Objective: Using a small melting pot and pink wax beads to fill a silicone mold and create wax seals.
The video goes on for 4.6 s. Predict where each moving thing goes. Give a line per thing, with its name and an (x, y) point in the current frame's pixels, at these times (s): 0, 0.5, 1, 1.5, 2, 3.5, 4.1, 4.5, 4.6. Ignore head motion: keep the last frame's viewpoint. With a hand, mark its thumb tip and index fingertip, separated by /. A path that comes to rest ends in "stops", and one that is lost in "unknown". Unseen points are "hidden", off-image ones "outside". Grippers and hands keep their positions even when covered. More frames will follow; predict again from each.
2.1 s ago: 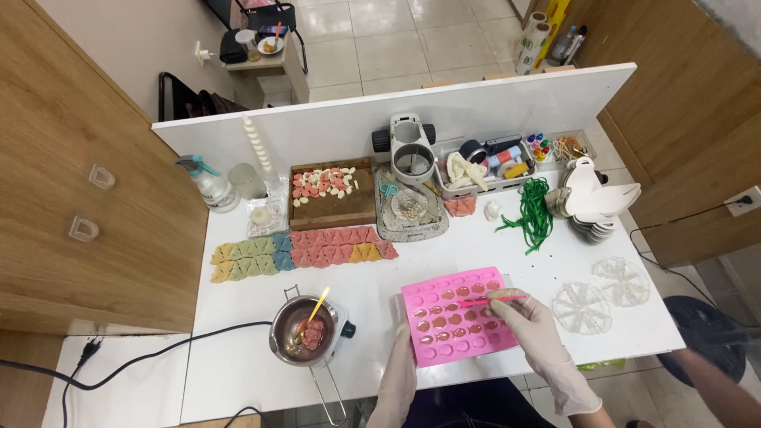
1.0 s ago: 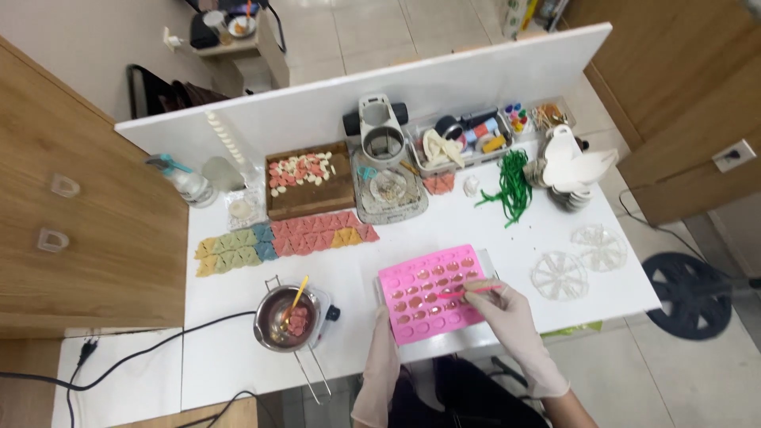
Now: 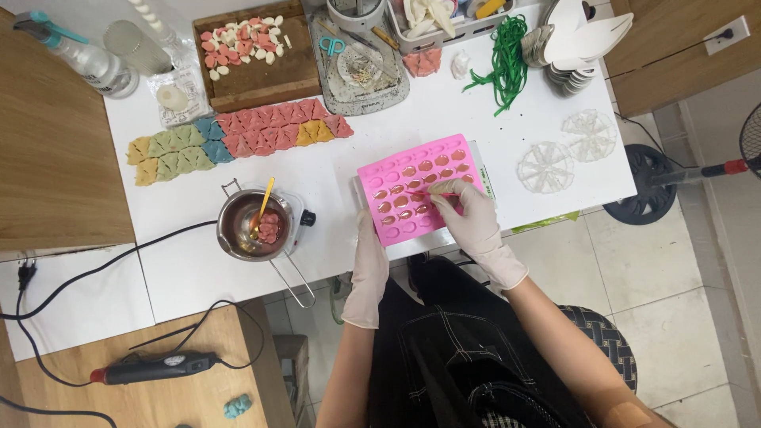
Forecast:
thin pink plastic stick tool: (440, 195) (437, 194) (437, 196) (436, 201) (430, 210) (291, 216) (283, 203) stops
small steel melting pot with wire handle: (256, 225) (256, 225) (256, 225) (256, 225) (256, 225) (263, 220) (271, 215) (276, 213) (276, 213)
left hand: (364, 214)/(381, 202) (364, 214)/(381, 204) (365, 215)/(379, 203) (367, 213)/(384, 202) (364, 212)/(380, 196) (285, 272)/(309, 261) (287, 271)/(310, 261) (290, 273)/(310, 260) (294, 274)/(310, 261)
right hand: (434, 198)/(435, 191) (431, 199)/(431, 190) (430, 200)/(431, 193) (431, 207)/(432, 200) (435, 214)/(432, 207) (313, 222)/(297, 225) (288, 205)/(283, 201) (290, 201)/(287, 196) (293, 205)/(287, 203)

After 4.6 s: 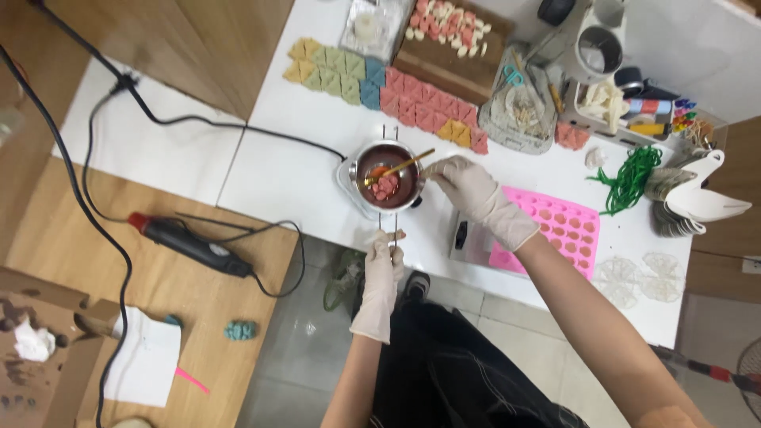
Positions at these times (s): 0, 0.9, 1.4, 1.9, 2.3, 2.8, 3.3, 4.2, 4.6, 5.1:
thin pink plastic stick tool: (427, 175) (588, 200) (670, 219) (660, 239) (631, 244) (611, 251) (589, 258) (577, 246) stops
left hand: (382, 238)/(404, 235) (407, 200)/(401, 188) outside (601, 21)/(604, 26) (490, 235)/(487, 221) (492, 239)/(487, 226) (504, 244)/(496, 230) (502, 248)/(498, 233) (504, 249)/(500, 234) (509, 248)/(507, 233)
right hand: (434, 179)/(428, 174) (594, 209)/(582, 197) (682, 221)/(662, 215) (662, 247)/(648, 238) (632, 250)/(622, 236) (606, 255)/(599, 241) (583, 261)/(585, 253) (571, 249)/(572, 243) stops

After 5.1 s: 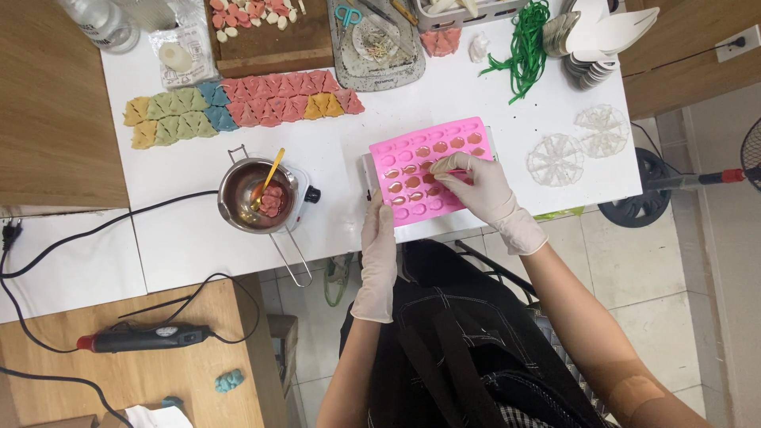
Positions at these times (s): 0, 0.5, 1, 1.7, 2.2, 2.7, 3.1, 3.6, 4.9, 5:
thin pink plastic stick tool: (445, 171) (438, 169) (437, 168) (445, 174) (408, 175) (294, 182) (289, 184) (285, 179) (295, 195) (299, 193)
small steel melting pot with wire handle: (257, 195) (257, 195) (257, 195) (257, 195) (257, 195) (257, 195) (260, 194) (262, 190) (271, 189) (271, 188)
left hand: (387, 207)/(386, 190) (385, 208)/(384, 192) (386, 209)/(383, 191) (386, 207)/(385, 189) (357, 243)/(345, 221) (275, 258)/(298, 245) (286, 246)/(306, 237) (285, 242)/(306, 233) (282, 244)/(300, 238) (281, 244)/(301, 238)
right hand: (439, 178)/(437, 173) (436, 176)/(433, 172) (436, 177)/(433, 172) (441, 181)/(436, 177) (412, 173)/(400, 168) (295, 187)/(291, 182) (287, 185)/(288, 180) (284, 182)/(284, 179) (311, 203)/(299, 198) (313, 201)/(301, 196)

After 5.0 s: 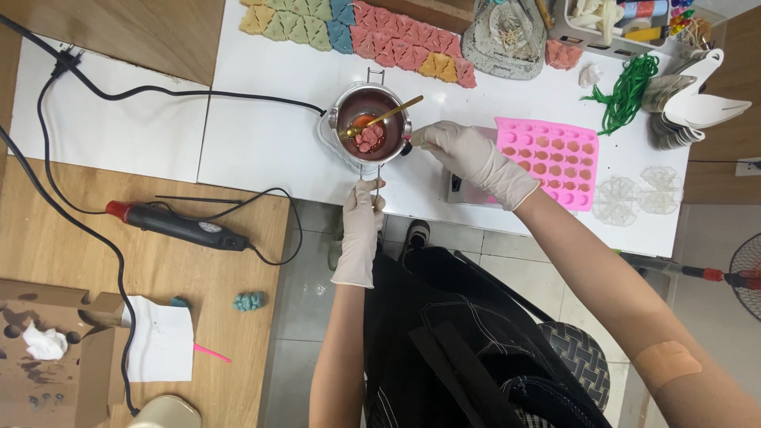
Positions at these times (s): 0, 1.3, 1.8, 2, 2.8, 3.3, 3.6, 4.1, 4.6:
thin pink plastic stick tool: (415, 138) (467, 99) (589, 124) (583, 153) (585, 160) (576, 172) stops
small steel melting pot with wire handle: (370, 124) (362, 126) (405, 116) stops
left hand: (364, 183)/(383, 184) (352, 188)/(371, 185) (393, 206)/(383, 195) (465, 197)/(454, 182) (487, 186)/(479, 178) stops
right hand: (425, 150)/(416, 142) (465, 102)/(462, 94) (582, 134)/(572, 124) (573, 161)/(566, 152) (575, 166)/(574, 160) (567, 179)/(564, 172) (566, 179)/(562, 173) stops

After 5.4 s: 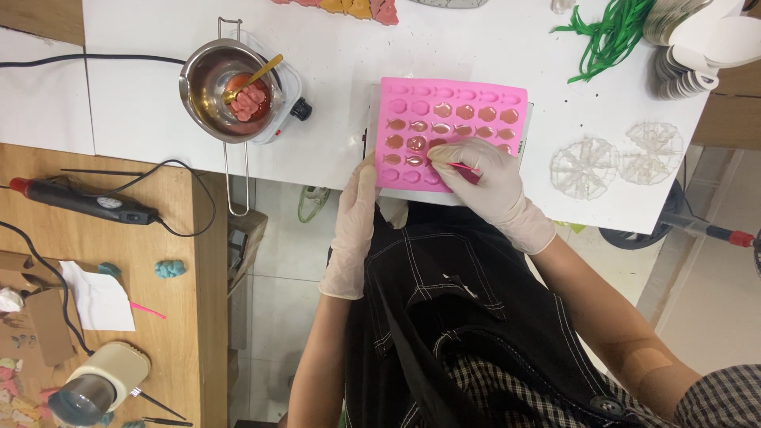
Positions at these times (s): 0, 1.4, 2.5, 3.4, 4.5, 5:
thin pink plastic stick tool: (454, 165) (388, 72) (291, 84) (297, 66) (298, 89) (292, 100)
small steel melting pot with wire handle: (231, 90) (231, 90) (252, 91) stops
left hand: (367, 170)/(380, 151) (253, 187)/(232, 168) (256, 157)/(283, 153) (260, 155)/(286, 151) (256, 157)/(285, 158) (276, 154)/(300, 153)
right hand: (438, 165)/(439, 157) (389, 72)/(374, 67) (291, 92)/(294, 88) (292, 61)/(290, 65) (291, 104)/(296, 90) (283, 116)/(288, 109)

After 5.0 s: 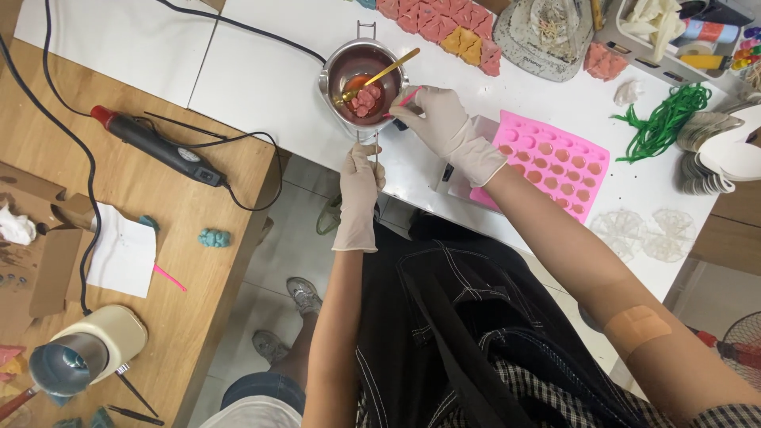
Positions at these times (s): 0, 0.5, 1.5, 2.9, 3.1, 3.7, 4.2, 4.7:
thin pink plastic stick tool: (405, 101) (406, 109) (626, 121) (559, 171) (558, 170) stops
small steel melting pot with wire handle: (363, 83) (365, 83) (407, 68) stops
left hand: (358, 146)/(378, 151) (360, 146)/(378, 150) (358, 153)/(341, 146) (479, 176)/(471, 156) stops
right hand: (393, 113)/(398, 108) (402, 118)/(406, 109) (605, 132)/(602, 122) (548, 169)/(551, 163) (546, 168)/(549, 161) (539, 172)/(543, 165) stops

